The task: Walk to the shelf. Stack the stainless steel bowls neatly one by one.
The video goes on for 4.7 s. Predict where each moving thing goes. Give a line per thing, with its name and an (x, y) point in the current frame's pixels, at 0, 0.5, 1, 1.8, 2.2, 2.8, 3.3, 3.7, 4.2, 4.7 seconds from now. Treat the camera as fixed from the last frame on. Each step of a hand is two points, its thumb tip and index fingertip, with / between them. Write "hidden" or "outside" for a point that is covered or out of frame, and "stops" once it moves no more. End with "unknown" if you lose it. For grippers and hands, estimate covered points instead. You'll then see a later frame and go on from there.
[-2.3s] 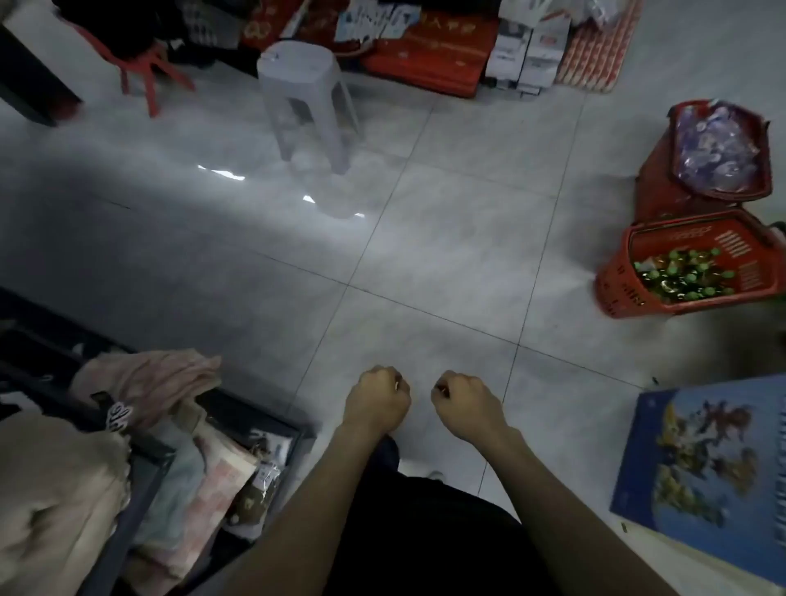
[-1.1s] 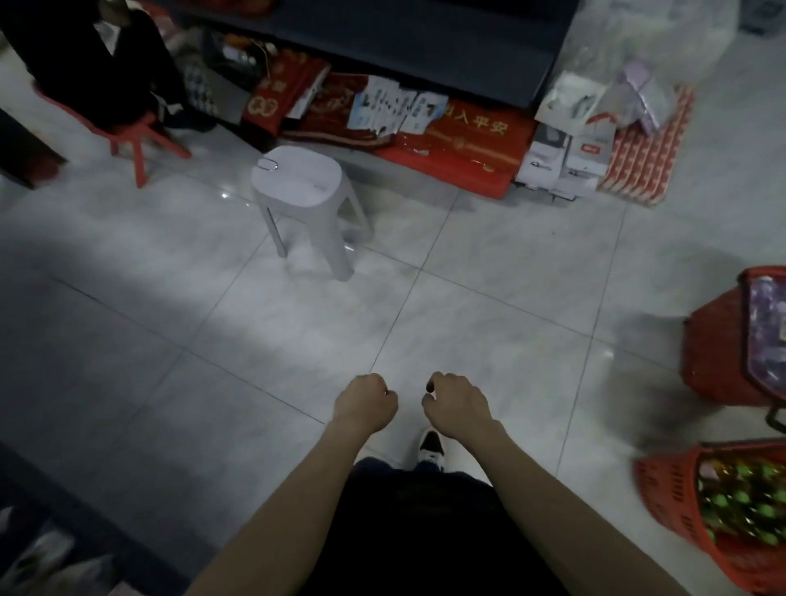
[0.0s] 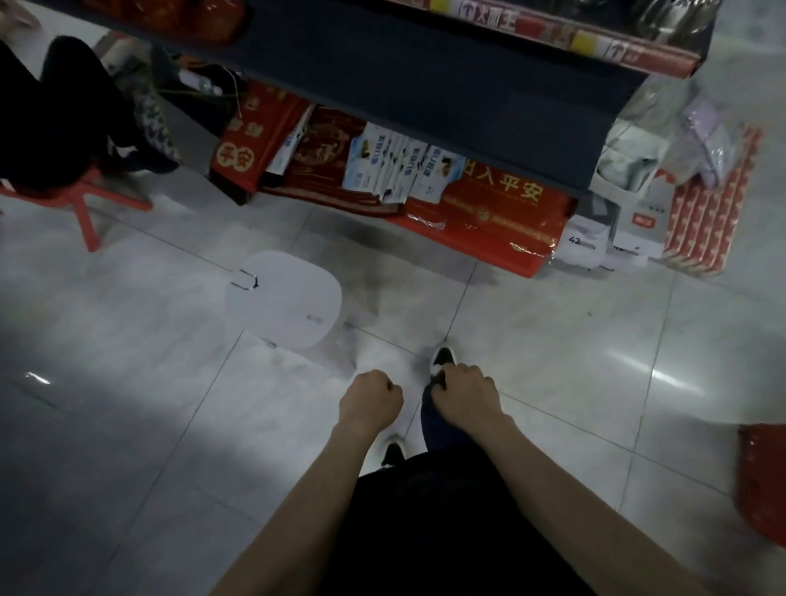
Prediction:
left hand: (386, 392)/(378, 401) (418, 262)/(413, 266) (386, 174)/(390, 173) (362, 93)/(360, 101) (378, 86)/(372, 97) (407, 153)/(405, 156) (437, 94)/(438, 104) (478, 17)/(495, 8) outside outside
right hand: (439, 386)/(446, 382) (462, 262)/(464, 263) (424, 173)/(429, 177) (387, 98)/(394, 107) (397, 95)/(405, 109) (418, 163)/(425, 165) (443, 105)/(457, 106) (498, 36)/(521, 29) (555, 21)/(578, 10) outside

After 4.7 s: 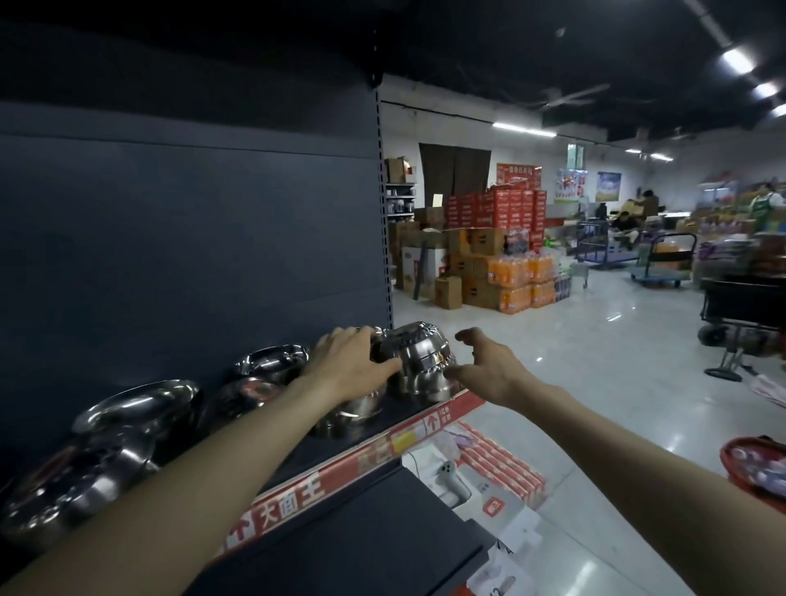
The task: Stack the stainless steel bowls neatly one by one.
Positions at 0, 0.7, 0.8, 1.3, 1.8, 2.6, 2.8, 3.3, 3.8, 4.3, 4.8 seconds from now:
stainless steel bowl: (418, 348) (415, 345) (416, 344) (423, 322) (414, 294) (432, 304) (426, 307) (405, 316) (380, 301) (365, 311) (362, 333)
left hand: (402, 358)/(375, 342) (414, 378)/(388, 371) (411, 376)/(389, 375) (411, 352)/(387, 304) (405, 333)/(369, 274) (401, 373)/(399, 267) (396, 368)/(382, 253) (401, 362)/(374, 297) (376, 324)/(365, 298) (361, 334)/(352, 316) (359, 349)/(338, 329)
right hand: (445, 367)/(460, 333) (421, 370)/(431, 337) (421, 370)/(431, 339) (425, 354)/(435, 327) (411, 323)/(427, 297) (463, 241)/(442, 274) (468, 239)/(445, 274) (437, 295)/(428, 304) (394, 310)/(412, 292) (370, 325)/(384, 307) (371, 342)/(380, 339)

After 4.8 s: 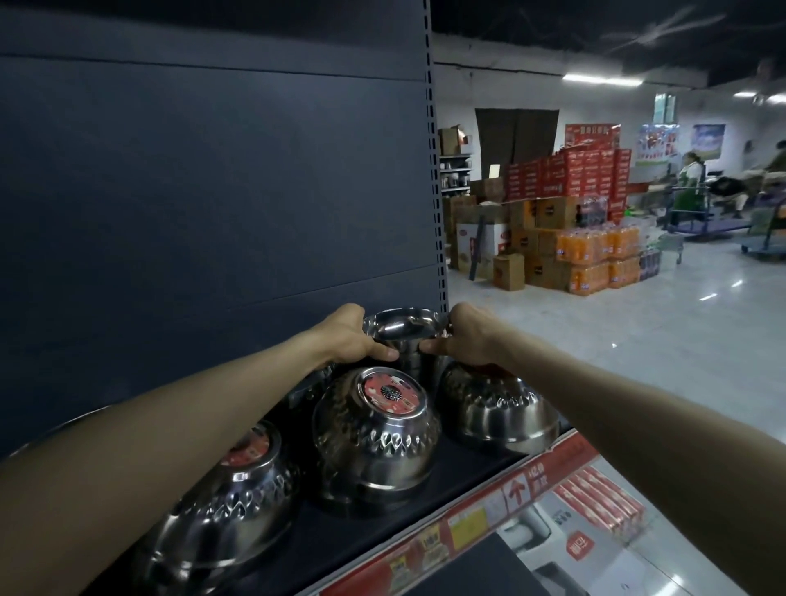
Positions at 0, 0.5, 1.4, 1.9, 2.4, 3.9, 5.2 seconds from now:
stainless steel bowl: (404, 332) (406, 335) (403, 349) stops
stainless steel bowl: (378, 420) (378, 420) (378, 420) (380, 433) (386, 419) (492, 366) (641, 402)
left hand: (399, 357)/(371, 326) (400, 355)/(361, 317) (351, 405)/(337, 341) (345, 517)/(319, 422) (383, 502)/(320, 356) (559, 460)/(446, 314) (477, 520)/(494, 259)
right hand: (416, 347)/(430, 341) (418, 342)/(446, 345) (436, 368)/(440, 366) (461, 499)/(467, 492) (391, 488)/(430, 449) (558, 444)/(580, 308) (736, 298)/(629, 354)

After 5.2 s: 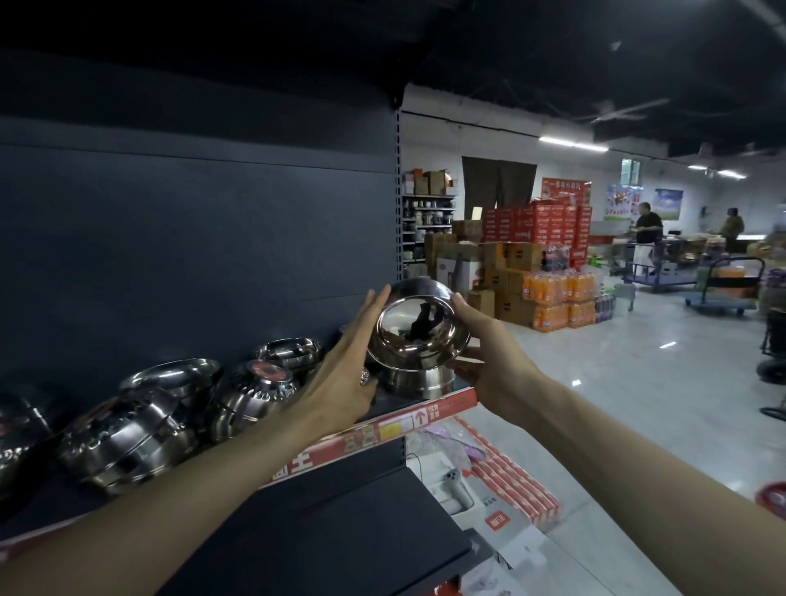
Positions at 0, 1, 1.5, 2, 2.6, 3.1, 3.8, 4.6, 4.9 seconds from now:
stainless steel bowl: (418, 326) (392, 296) (374, 299) (363, 310) (366, 328) (362, 323) stops
stainless steel bowl: (420, 381) (420, 381) (420, 381) (420, 381) (420, 381) (420, 381) (420, 381) (418, 365) (418, 364)
left hand: (380, 384)/(381, 283) (397, 330)/(383, 277) (373, 315)/(364, 296) (364, 325)/(352, 317) (368, 338)/(343, 337) (352, 337)/(336, 328) (377, 368)/(374, 342) (410, 389)/(399, 341) (412, 389)/(388, 372)
right hand: (453, 301)/(432, 320) (416, 301)/(419, 294) (390, 303)/(399, 296) (370, 314)/(377, 313) (374, 327)/(390, 338) (373, 325)/(394, 328) (421, 357)/(434, 339) (431, 388)/(443, 374) (417, 396)/(440, 377)

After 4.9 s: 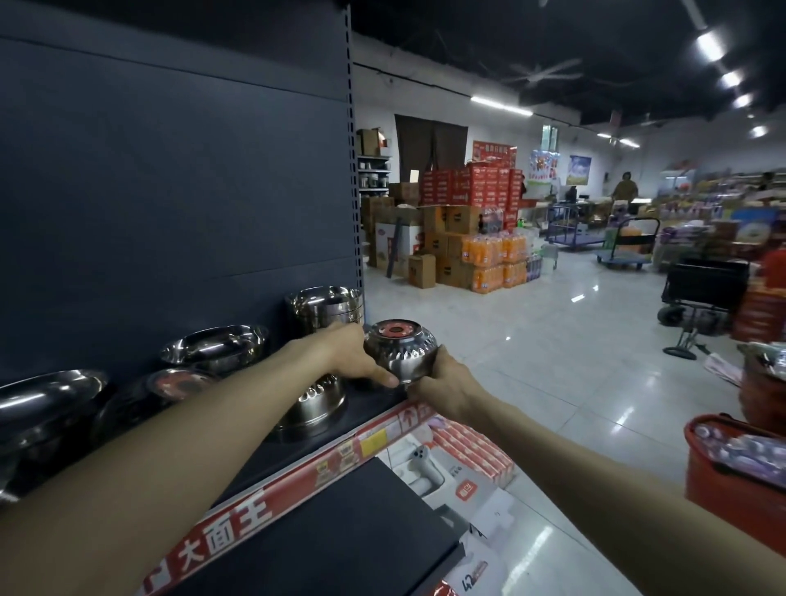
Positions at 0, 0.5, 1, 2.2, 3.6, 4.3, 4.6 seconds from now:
stainless steel bowl: (400, 349) (404, 343) (378, 321) (110, 322) (85, 341) (149, 296) (182, 300)
left hand: (398, 382)/(363, 362) (402, 370)/(371, 358) (385, 351)/(341, 348) (73, 341)/(38, 280) outside/(28, 290) (106, 320)/(124, 289) (164, 333)/(160, 303)
right hand: (406, 392)/(427, 362) (401, 383)/(426, 352) (389, 371)/(409, 335) (117, 378)/(195, 293) (191, 286)/(174, 332) (194, 281)/(213, 284) (215, 296)/(231, 289)

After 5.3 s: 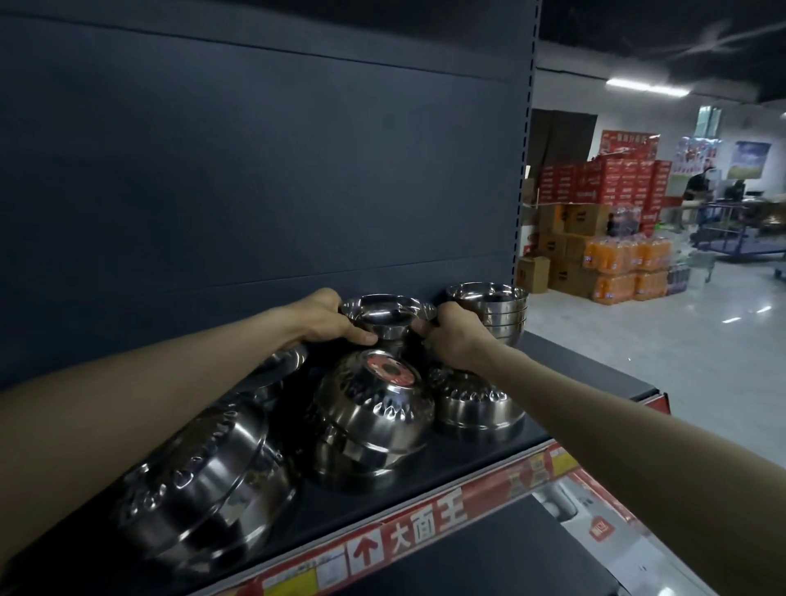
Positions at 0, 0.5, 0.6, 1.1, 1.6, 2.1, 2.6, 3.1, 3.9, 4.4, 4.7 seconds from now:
stainless steel bowl: (386, 320) (388, 323) (388, 322) (398, 341) stops
stainless steel bowl: (375, 401) (375, 401) (375, 401) (375, 401) (375, 401) (380, 397) (381, 391) (427, 328) (591, 305) (606, 307) (608, 348)
left hand: (380, 345)/(354, 333) (371, 350)/(342, 343) (365, 345)/(339, 338) (355, 321)/(358, 302) (371, 393)/(361, 333) (373, 482)/(334, 403) (371, 450)/(336, 405) (428, 397)/(401, 340) (667, 364)/(624, 275) (550, 439)/(644, 212) (507, 433)/(622, 257)
right hand: (410, 318)/(425, 331) (414, 317)/(437, 338) (421, 310)/(440, 338) (431, 314)/(441, 344) (460, 356)/(460, 372) (383, 475)/(410, 450) (381, 459)/(406, 434) (453, 408)/(478, 370) (691, 378)/(714, 275) outside/(691, 342) outside/(690, 338)

